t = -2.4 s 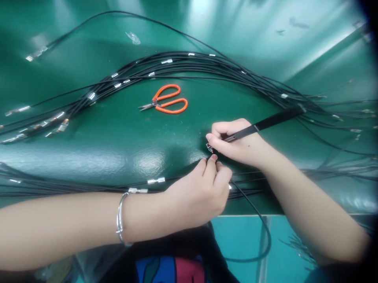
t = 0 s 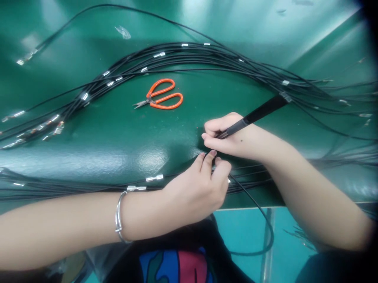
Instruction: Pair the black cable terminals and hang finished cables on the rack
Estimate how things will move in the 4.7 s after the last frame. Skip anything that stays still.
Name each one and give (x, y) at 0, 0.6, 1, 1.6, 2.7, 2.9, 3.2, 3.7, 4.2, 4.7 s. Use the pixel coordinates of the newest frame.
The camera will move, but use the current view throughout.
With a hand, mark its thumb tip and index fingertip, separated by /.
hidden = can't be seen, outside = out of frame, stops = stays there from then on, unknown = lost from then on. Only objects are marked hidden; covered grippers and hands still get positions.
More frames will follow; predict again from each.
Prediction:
slim black hand tool: (253, 117) (250, 106) (261, 119) (265, 123) (265, 118) (266, 118) (266, 118) (265, 117) (266, 119) (267, 111)
right hand: (208, 141)/(227, 140) (205, 128)/(221, 140) (210, 139)/(232, 142) (210, 139)/(231, 145) (210, 135)/(225, 143) stops

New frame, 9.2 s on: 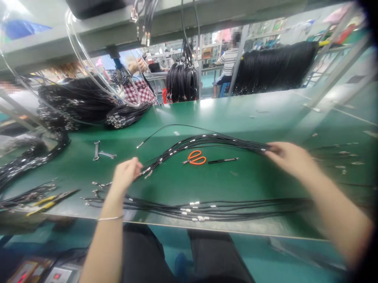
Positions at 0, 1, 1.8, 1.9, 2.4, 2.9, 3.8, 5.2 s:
black cable with metal terminals: (201, 139) (184, 215) (182, 233) (185, 224) (188, 215) (187, 213) stops
right hand: (269, 154)/(269, 148) (268, 195)/(269, 200) (210, 162)/(207, 157) (207, 165)/(203, 161) (203, 164)/(201, 165) (203, 166)/(204, 169) (202, 166)/(201, 167) (203, 169)/(205, 175)

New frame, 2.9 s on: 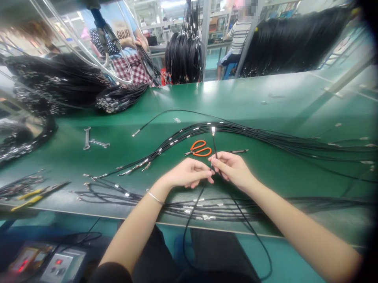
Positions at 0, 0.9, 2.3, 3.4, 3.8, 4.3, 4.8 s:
black cable with metal terminals: (191, 214) (187, 215) (190, 216) (197, 219) stops
left hand: (213, 176)/(214, 181) (207, 176)/(206, 170) (214, 177)/(213, 172) (222, 189)/(220, 186) stops
right hand: (211, 160)/(210, 162) (210, 160)/(207, 161) (213, 165)/(213, 170) (213, 164)/(224, 173) (213, 166)/(220, 174) (214, 165)/(224, 174) (214, 165)/(226, 174)

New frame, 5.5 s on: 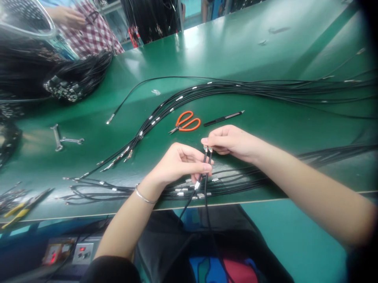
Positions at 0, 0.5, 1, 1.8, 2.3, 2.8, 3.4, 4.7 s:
black cable with metal terminals: (187, 205) (179, 212) (195, 149) hidden hidden hidden hidden hidden
black cable with metal terminals: hidden hidden hidden (202, 88) (218, 47) (187, 192) (185, 190) (188, 196)
left hand: (214, 169)/(213, 164) (162, 123)/(162, 125) (57, 192)/(57, 202) (174, 122)/(177, 125) (140, 112)/(155, 116) (182, 135)/(187, 139) (191, 122)/(197, 129) (198, 139)/(198, 131)
right hand: (200, 140)/(216, 147) (213, 144)/(212, 150) unknown

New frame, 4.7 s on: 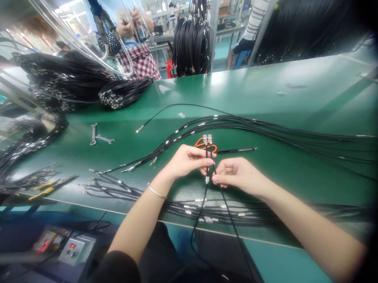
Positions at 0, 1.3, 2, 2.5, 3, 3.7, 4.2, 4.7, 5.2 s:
slim black hand tool: (237, 150) (237, 150) (237, 150) (237, 150) (237, 150) (237, 151) (231, 147) (284, 151) (278, 168)
black cable with metal terminals: (200, 212) (211, 223) (211, 222) (211, 222) (211, 222) (191, 214) (192, 215) (194, 210) (192, 211)
left hand: (217, 164)/(217, 157) (233, 194)/(236, 190) (233, 196)/(236, 191) (233, 196)/(237, 191) (232, 197)/(237, 193) (231, 171)/(227, 164) (233, 170)/(230, 156) stops
right hand: (211, 182)/(217, 179) (223, 158)/(234, 170) (222, 160)/(233, 172) (222, 160)/(235, 172) (222, 161)/(237, 173) (251, 151)/(243, 147) (236, 152)/(233, 149) (244, 153)/(248, 150) (239, 160)/(231, 157)

